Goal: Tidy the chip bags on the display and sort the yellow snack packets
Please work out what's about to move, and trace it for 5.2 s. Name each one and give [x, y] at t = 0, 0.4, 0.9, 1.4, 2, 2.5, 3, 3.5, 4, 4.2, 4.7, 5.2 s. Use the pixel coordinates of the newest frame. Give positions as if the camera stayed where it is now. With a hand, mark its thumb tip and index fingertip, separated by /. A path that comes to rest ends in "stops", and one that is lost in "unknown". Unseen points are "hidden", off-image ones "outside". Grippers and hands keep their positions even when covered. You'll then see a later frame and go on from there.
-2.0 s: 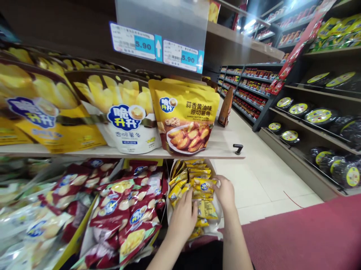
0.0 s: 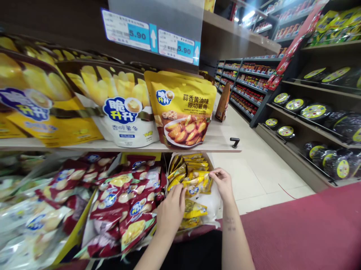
small yellow snack packet: [197, 184] [202, 186] [204, 186] [201, 181] [201, 181] hidden hidden hidden hidden hidden hidden hidden
small yellow snack packet: [195, 210] [195, 210] [195, 210] [196, 210] [199, 196] [200, 184] [214, 176] [203, 192] [204, 191] [203, 184] [203, 184] hidden
small yellow snack packet: hidden hidden hidden hidden [194, 217] [194, 217] [195, 213] [195, 215] [204, 210] [204, 201] [200, 198] [201, 188]
left hand: [182, 191]/[182, 188] [195, 188]/[202, 182] [192, 186]/[199, 178] [188, 215]/[193, 209] [187, 197]/[188, 190] [192, 193]/[186, 190] [187, 211]/[193, 205] [185, 216]/[194, 211] [199, 202]/[203, 202] [199, 201]/[200, 195] [201, 203]/[195, 194] [195, 198]/[189, 192]
right hand: [211, 173]/[212, 175] [204, 185]/[202, 183] [213, 179]/[211, 176] [207, 201]/[198, 195] [203, 191]/[200, 190] [211, 175]/[212, 177] [217, 182]/[224, 181] [206, 190]/[208, 189] [209, 197]/[207, 186] [205, 201]/[205, 198] [207, 191]/[211, 190] [215, 187]/[219, 185]

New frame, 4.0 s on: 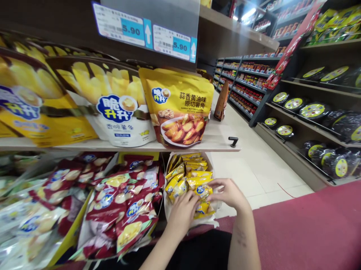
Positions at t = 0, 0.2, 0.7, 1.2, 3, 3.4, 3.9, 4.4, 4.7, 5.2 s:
small yellow snack packet: [202, 209] [203, 200] [199, 198] [199, 187] [201, 202] [198, 202] [201, 206] stops
small yellow snack packet: hidden hidden [178, 190] [178, 190] [178, 190] [178, 187] [175, 183] [194, 185] stops
left hand: [198, 201]/[201, 201] [198, 200]/[199, 194] [199, 203]/[193, 193] [193, 198]/[187, 192] [186, 206]/[190, 206] [179, 197]/[181, 189] [171, 194]/[171, 188] [181, 200]/[182, 193] [183, 194]/[179, 188] [180, 193]/[175, 186]
right hand: [207, 196]/[206, 185] [204, 201]/[203, 197] [206, 191]/[210, 189] [213, 186]/[217, 184] [208, 200]/[202, 195] [198, 215]/[195, 204] [193, 197]/[191, 196] [198, 184]/[198, 175] [201, 178]/[197, 178] [201, 185]/[204, 184]

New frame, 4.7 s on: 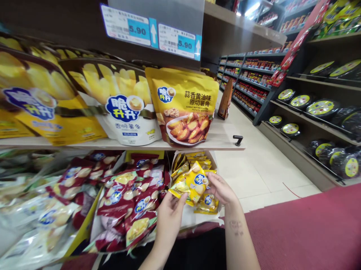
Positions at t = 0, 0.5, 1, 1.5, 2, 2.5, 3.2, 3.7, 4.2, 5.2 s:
small yellow snack packet: [196, 181] [197, 182] [213, 173] [188, 206] [193, 205] [185, 209] [183, 204] [191, 196] [188, 200] [194, 196]
small yellow snack packet: [180, 188] [178, 188] [180, 186] [182, 188] [188, 183] [180, 183] [182, 180] [179, 181] [176, 178] [188, 220]
left hand: [188, 192]/[184, 186] [186, 191]/[180, 184] [174, 192]/[178, 183] [177, 190]/[184, 189] [180, 180]/[181, 179] [168, 176]/[167, 174] [173, 189]/[170, 181] [169, 189]/[163, 176] [169, 181]/[169, 181] [185, 199]/[187, 195]
right hand: [206, 177]/[201, 176] [206, 183]/[209, 182] [209, 180]/[215, 175] [194, 202]/[192, 200] [198, 204]/[198, 200] [193, 205]/[192, 199] [192, 201]/[192, 197] [203, 193]/[196, 197] [197, 199]/[195, 200] [212, 201]/[205, 194]

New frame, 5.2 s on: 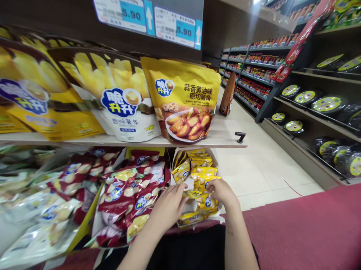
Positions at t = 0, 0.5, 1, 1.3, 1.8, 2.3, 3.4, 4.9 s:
left hand: [186, 196]/[188, 192] [183, 195]/[187, 194] [193, 206]/[194, 197] [192, 199]/[193, 199] [193, 195]/[195, 189] [203, 205]/[205, 202] [186, 203]/[189, 204] [207, 204]/[211, 203]
right hand: [213, 199]/[206, 191] [219, 190]/[213, 192] [210, 198]/[205, 192] [205, 205]/[204, 194] [205, 190]/[206, 189] [210, 193]/[206, 188] [199, 184]/[195, 183] [216, 189]/[209, 185]

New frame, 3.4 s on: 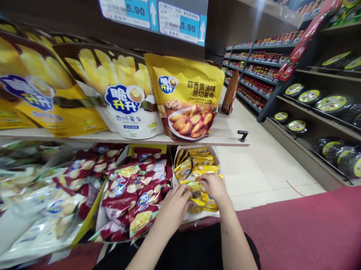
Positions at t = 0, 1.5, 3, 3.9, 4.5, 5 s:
bunch of yellow snack packets: [183, 170] [183, 170] [183, 170] [186, 168] [194, 173] [228, 161]
left hand: [188, 201]/[191, 202] [209, 202]/[213, 201] [197, 208]/[208, 200] [177, 170]/[183, 167] [180, 176]/[185, 174] [183, 158]/[184, 154]
right hand: [200, 182]/[197, 181] [218, 187]/[211, 184] [217, 185]/[213, 183] unknown

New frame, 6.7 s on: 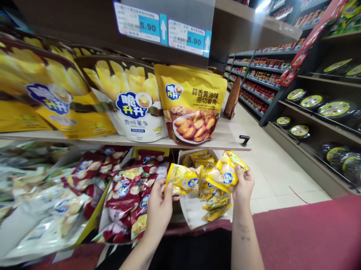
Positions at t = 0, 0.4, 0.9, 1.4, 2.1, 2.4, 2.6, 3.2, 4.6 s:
bunch of yellow snack packets: [227, 172] [205, 178] [237, 168] [240, 169] [236, 170] [235, 171] [236, 171] [234, 171] [230, 171]
small yellow snack packet: [184, 179] [179, 176] [184, 173] [185, 174] [188, 165] [189, 169] [190, 163] hidden hidden
left hand: [175, 183]/[172, 181] [185, 189]/[183, 184] [184, 174]/[188, 170] [180, 168]/[186, 169] [180, 160]/[188, 161] [184, 162]/[191, 162] [184, 159]/[189, 157] [192, 157]/[194, 155] [188, 169]/[192, 164]
right hand: [236, 167]/[239, 166] [217, 169]/[212, 167] [247, 165]/[240, 161] [252, 167]/[246, 162] [246, 166]/[241, 162] [244, 166]/[240, 162] [245, 167]/[241, 162] [243, 166]/[239, 163] [239, 167]/[235, 164]

